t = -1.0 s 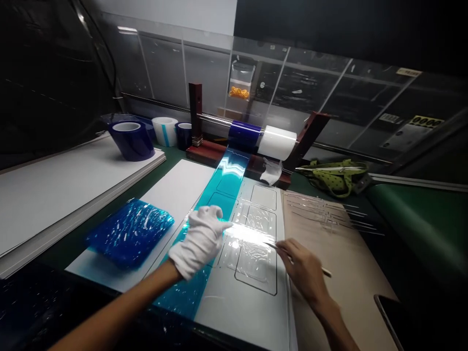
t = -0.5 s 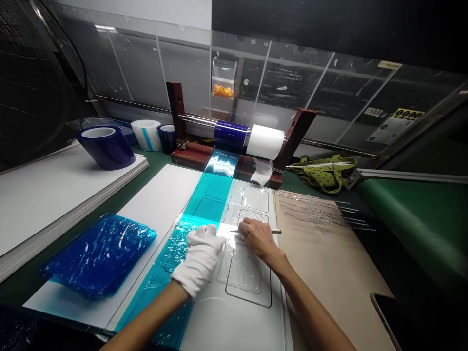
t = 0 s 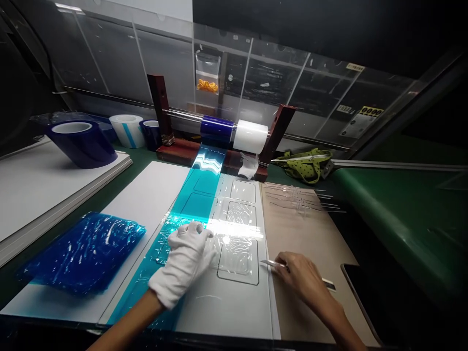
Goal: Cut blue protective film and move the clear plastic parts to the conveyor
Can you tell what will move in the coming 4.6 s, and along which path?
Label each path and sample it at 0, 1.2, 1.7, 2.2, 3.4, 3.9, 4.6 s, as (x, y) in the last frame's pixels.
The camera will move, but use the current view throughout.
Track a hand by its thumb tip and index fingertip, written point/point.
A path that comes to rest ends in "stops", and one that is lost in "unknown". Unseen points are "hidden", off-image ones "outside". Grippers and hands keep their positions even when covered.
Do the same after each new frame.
utility knife: (296, 274) (282, 282) hidden hidden (247, 294) (238, 270) (226, 242)
clear plastic panel: (233, 253) (183, 176) (193, 182) (195, 204) stops
cut piece of blue film: (139, 297) (139, 297) (139, 297) (139, 297) (131, 313) (17, 297) hidden
left hand: (217, 246)/(214, 236) (194, 181)/(188, 179) (192, 175)/(190, 170) (158, 226)/(151, 235) (106, 331)/outside outside/(1, 286) (149, 251)/(150, 233)
right hand: (280, 263)/(277, 267) (279, 277)/(281, 291) unknown

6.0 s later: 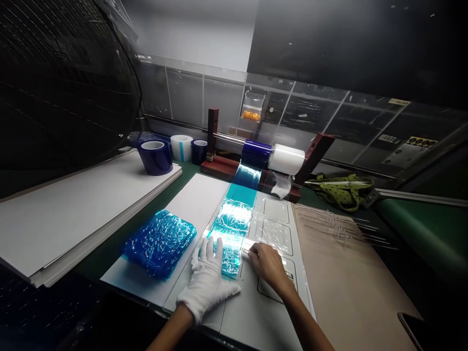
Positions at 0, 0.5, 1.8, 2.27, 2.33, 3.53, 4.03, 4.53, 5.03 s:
utility knife: (265, 261) (259, 286) (304, 284) (321, 272) (317, 268) (376, 320) stops
blue film-wrapped panel: (225, 253) (221, 270) (172, 239) stops
left hand: (237, 287)/(219, 238) (201, 275)/(220, 249) (163, 214)/(147, 199) (283, 261)/(278, 227) (283, 262)/(279, 230) unknown
right hand: (253, 252)/(251, 258) (241, 267)/(246, 282) (301, 281)/(300, 280) (307, 260)/(304, 263) (305, 259)/(302, 261) outside outside unknown

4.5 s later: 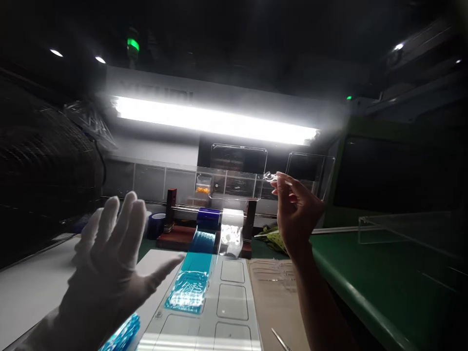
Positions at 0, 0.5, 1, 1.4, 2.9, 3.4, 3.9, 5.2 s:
utility knife: (282, 341) (282, 341) (282, 341) (282, 341) (282, 341) (282, 341) (282, 341) outside
clear plastic panel: (238, 172) (219, 177) (195, 195) (195, 274) outside outside outside outside
clear plastic panel: (310, 178) (302, 178) (281, 181) (263, 283) outside outside (304, 321) (305, 325)
left hand: (179, 254)/(142, 210) (204, 229)/(150, 148) (214, 223)/(173, 162) (191, 298)/(186, 236) outside/(189, 337) unknown
right hand: (281, 181)/(275, 175) (260, 189)/(254, 180) (222, 209)/(216, 199) (222, 276)/(217, 267) outside/(238, 320) outside/(283, 326) (297, 331)/(298, 316) outside

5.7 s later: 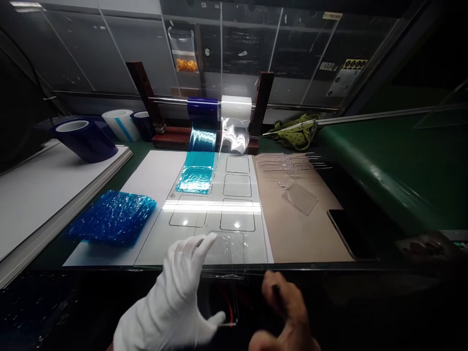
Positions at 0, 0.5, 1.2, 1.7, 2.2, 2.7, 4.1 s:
utility knife: (278, 297) (295, 224) stops
clear plastic panel: (225, 281) (206, 293) (235, 220) (226, 212) (229, 214) stops
clear plastic panel: (301, 199) (301, 199) (301, 199) (301, 199) (304, 195) (287, 205) (240, 251)
left hand: (214, 304)/(216, 236) (176, 248)/(234, 258) (187, 233)/(235, 246) (187, 240)/(230, 254) unknown
right hand: (253, 312)/(260, 290) (274, 225)/(272, 211) (234, 233)/(235, 191) (232, 224)/(229, 187) (285, 179)/(291, 182) (288, 194)/(280, 198) (248, 228)/(245, 240)

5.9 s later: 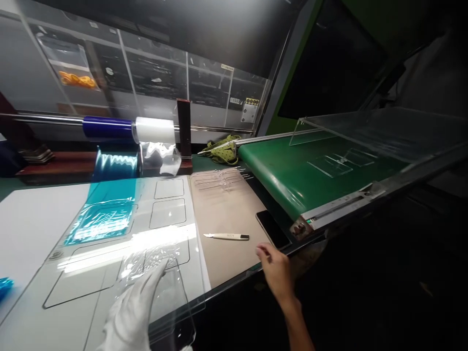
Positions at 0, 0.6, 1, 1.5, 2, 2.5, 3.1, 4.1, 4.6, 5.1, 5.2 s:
utility knife: (227, 236) (184, 310) (160, 341) (167, 349) (179, 344) (206, 317) (239, 236) stops
clear plastic panel: hidden outside outside outside outside outside hidden outside outside (107, 290) (112, 279)
right hand: (261, 247)/(258, 248) (170, 306)/(165, 321) outside outside outside outside/(184, 343) outside outside outside (115, 334)/(124, 265) (125, 312)/(132, 251)

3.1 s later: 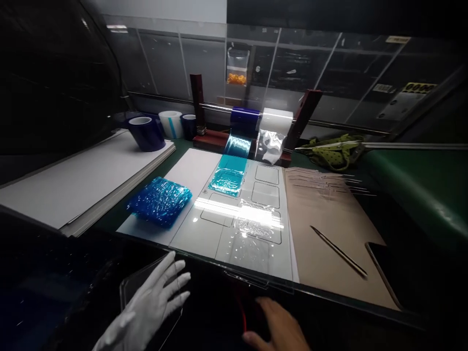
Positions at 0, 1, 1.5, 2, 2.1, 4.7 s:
clear plastic panel: (226, 180) (226, 180) (226, 180) (226, 180) (226, 180) (191, 271)
clear plastic panel: (150, 297) (134, 310) (188, 280) (247, 227) (249, 222) (256, 190)
red air blow gun: (245, 310) (233, 302) (226, 323) hidden hidden hidden
left hand: (145, 299)/(173, 255) (130, 285)/(161, 278) (201, 294)/(172, 246) (248, 220)/(225, 196) (252, 216)/(229, 191) (180, 247)/(158, 260)
right hand: (256, 319)/(257, 302) (242, 319)/(238, 306) (223, 336)/(238, 267) (240, 257)/(259, 217) (245, 248)/(263, 210) (200, 273)/(197, 293)

